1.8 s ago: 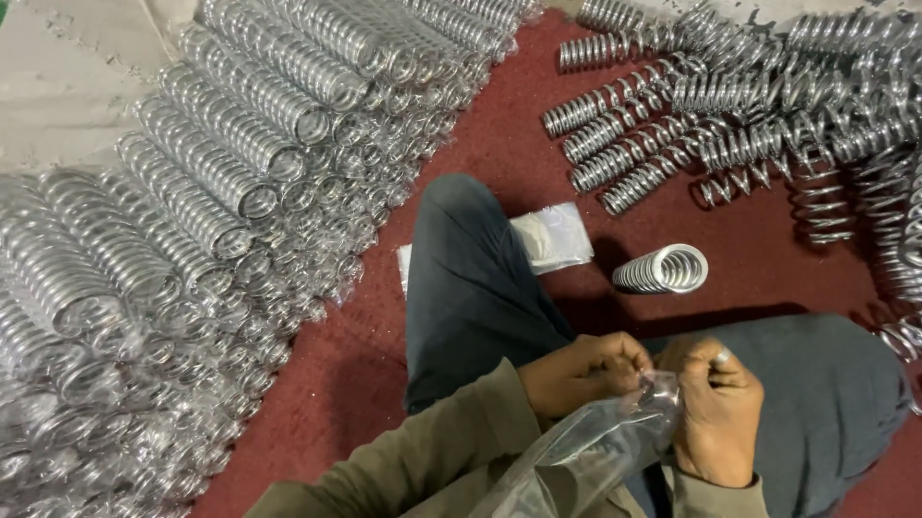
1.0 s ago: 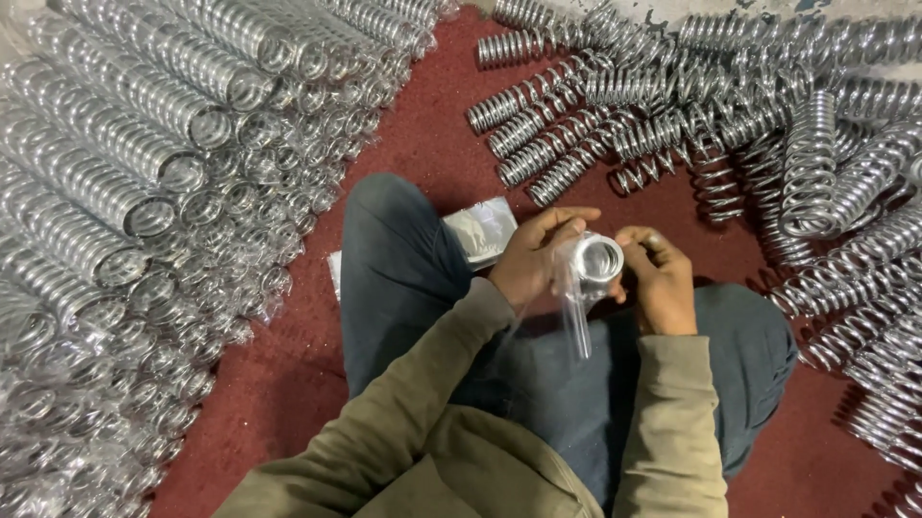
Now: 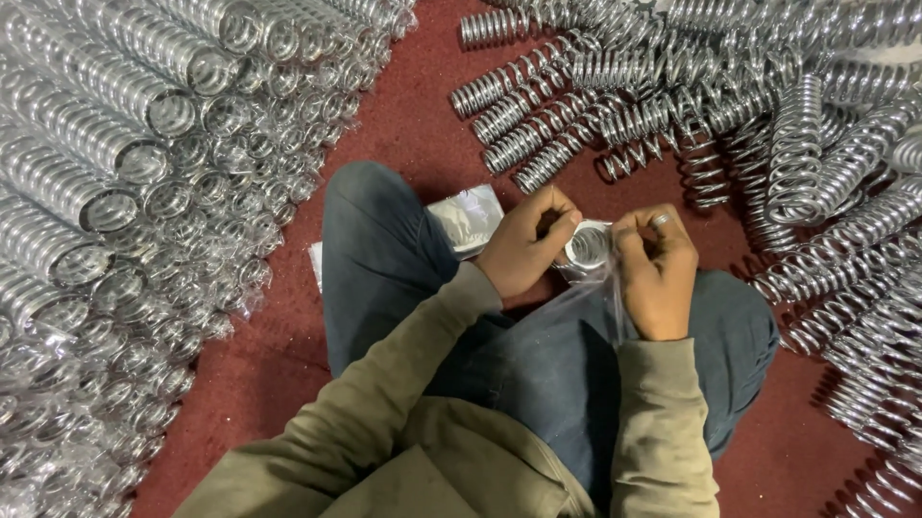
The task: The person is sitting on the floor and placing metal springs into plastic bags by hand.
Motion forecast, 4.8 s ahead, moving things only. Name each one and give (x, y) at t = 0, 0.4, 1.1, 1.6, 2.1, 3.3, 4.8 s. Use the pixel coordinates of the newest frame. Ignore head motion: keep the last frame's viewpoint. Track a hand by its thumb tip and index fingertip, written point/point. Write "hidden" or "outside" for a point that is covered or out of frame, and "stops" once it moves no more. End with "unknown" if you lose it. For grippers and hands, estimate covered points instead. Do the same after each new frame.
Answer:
chrome coil spring: (582, 248) (582, 248) (578, 250) (603, 208) (575, 326) outside hidden
clear plastic bag: (579, 295) (565, 297) (598, 250) (611, 189) (576, 311) outside hidden
left hand: (577, 215)/(573, 226) (554, 222)/(555, 230) (538, 240)/(535, 240) (577, 271)/(555, 235) (602, 322)/(608, 302) (28, 237)/outside (525, 160)/(555, 154)
right hand: (625, 224)/(619, 229) (590, 233)/(584, 236) (584, 262)/(592, 259) (549, 292)/(588, 245) (572, 327)/(574, 328) (597, 294)/(603, 257) (576, 226)/(624, 181)

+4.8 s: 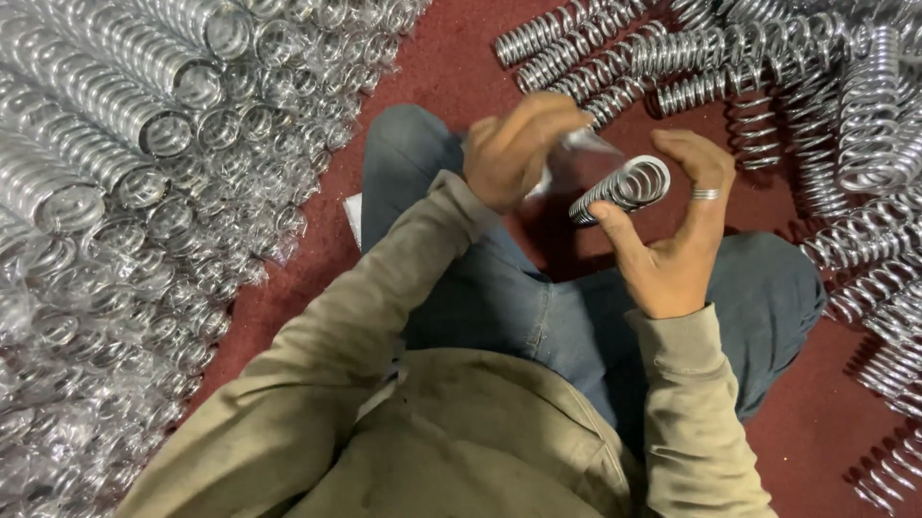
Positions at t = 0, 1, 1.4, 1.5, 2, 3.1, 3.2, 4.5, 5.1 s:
chrome coil spring: (622, 189) (622, 189) (622, 189) (622, 189) (594, 206) (590, 241) (603, 234) (349, 345) (402, 328)
clear plastic bag: (573, 155) (570, 288) (594, 197) (587, 216) (570, 213) (596, 234) (604, 228) (533, 326) (529, 306)
left hand: (547, 129)/(581, 123) (590, 206)/(589, 217) (575, 187)/(568, 182) (566, 196)/(563, 194) (555, 202)/(547, 201) (591, 265)/(593, 219) (590, 263)/(591, 198) (570, 336)/(571, 312) (582, 340)/(571, 304)
right hand: (602, 200)/(657, 153) (637, 227)/(639, 230) (621, 198)/(612, 209) (605, 195)/(600, 204) (587, 221)/(594, 214) (629, 226)/(654, 200) (612, 235)/(652, 204) (547, 312)/(552, 314) (572, 311)/(572, 250)

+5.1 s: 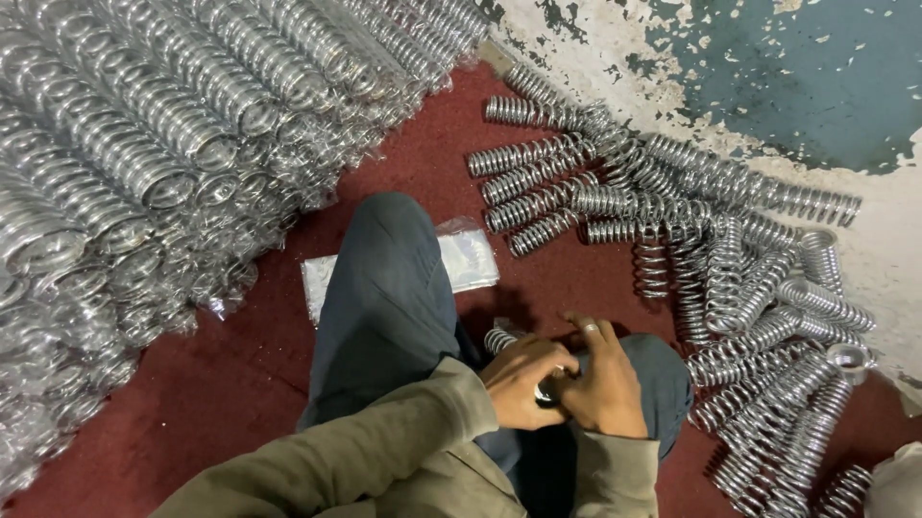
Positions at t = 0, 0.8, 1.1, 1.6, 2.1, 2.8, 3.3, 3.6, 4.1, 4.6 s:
chrome coil spring: (524, 363) (57, 123) (54, 130) hidden hidden hidden hidden hidden hidden hidden
clear plastic bag: (524, 363) (53, 118) (51, 125) hidden hidden hidden hidden hidden hidden hidden
chrome coil spring: (821, 420) hidden hidden (749, 284) (564, 307) (586, 300) stops
clear plastic bag: hidden hidden hidden hidden (484, 238) (567, 359) (568, 412) (612, 427) (582, 420) (504, 412)
left hand: (572, 400)/(568, 366) (189, 237)/(153, 141) (197, 219)/(165, 166) (466, 224)/(450, 199) (475, 219)/(470, 185) (567, 324)/(572, 291) (570, 371)/(567, 377) (533, 300)/(532, 337) (550, 329)/(562, 366) (545, 301)/(542, 342)
right hand: (560, 372)/(566, 318) (593, 410)/(601, 386) unknown

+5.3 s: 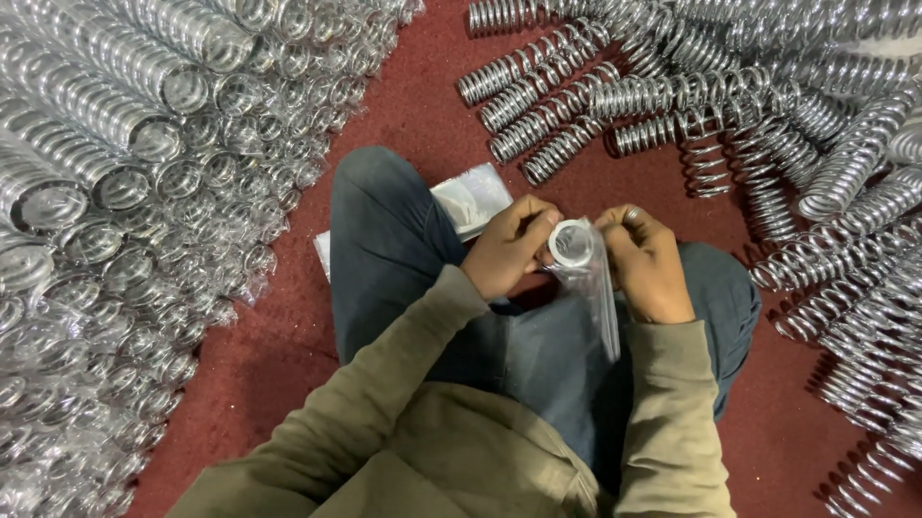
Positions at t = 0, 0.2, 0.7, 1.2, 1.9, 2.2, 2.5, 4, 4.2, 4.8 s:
chrome coil spring: (568, 245) (568, 245) (569, 254) (577, 257) (581, 286) (587, 276) (586, 289) hidden hidden hidden
clear plastic bag: (588, 288) (555, 258) (557, 236) (578, 247) (566, 288) (568, 285) (569, 289) hidden hidden hidden
chrome coil spring: hidden hidden hidden hidden hidden hidden hidden (814, 176) (770, 174) (591, 226)
left hand: (553, 219)/(557, 230) (537, 226)/(542, 232) (526, 236)/(520, 245) (558, 274)/(557, 235) (605, 308)/(597, 281) (617, 314)/(626, 298) (594, 312)/(596, 276) (460, 225)/(446, 183) (488, 192)/(477, 172) (466, 133)/(474, 134)
right hand: (606, 222)/(595, 235) (583, 233)/(576, 243) (568, 249)/(569, 249) (572, 285)/(575, 265) (574, 295)/(577, 300) (605, 302)/(632, 252) (604, 305)/(633, 257) (871, 170)/(840, 161) (715, 202)/(710, 194) (552, 244)/(573, 220)

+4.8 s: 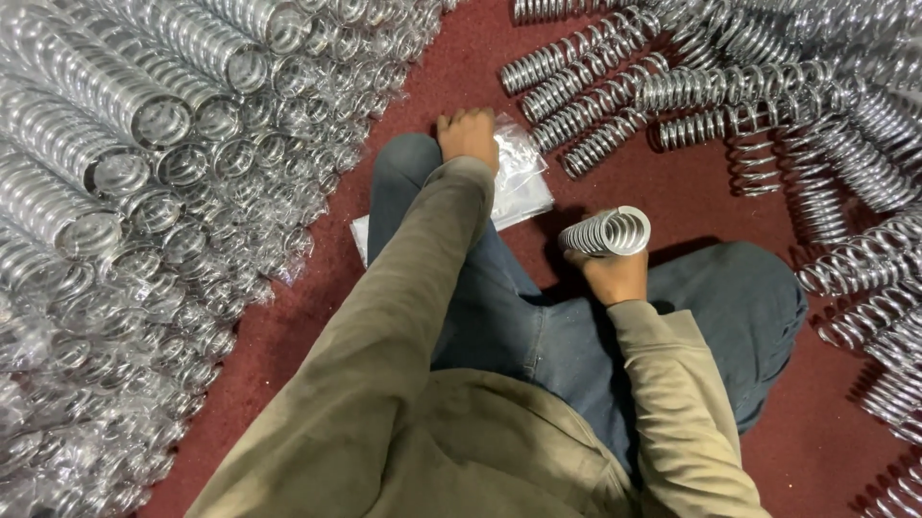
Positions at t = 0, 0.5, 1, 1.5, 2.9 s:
chrome coil spring: (605, 233) (603, 246) (603, 246) (603, 246) (623, 193)
clear plastic bag: (507, 151) (573, 290) (571, 379) (581, 327) (634, 180)
left hand: (480, 131)/(488, 132) (567, 264)/(580, 235) (583, 347)/(585, 359) (593, 245)/(592, 250) (587, 262)/(574, 215)
right hand: (564, 250)/(587, 226) (617, 260)/(619, 263) (616, 313)/(624, 324) (645, 254)/(646, 255) (559, 277)/(606, 238)

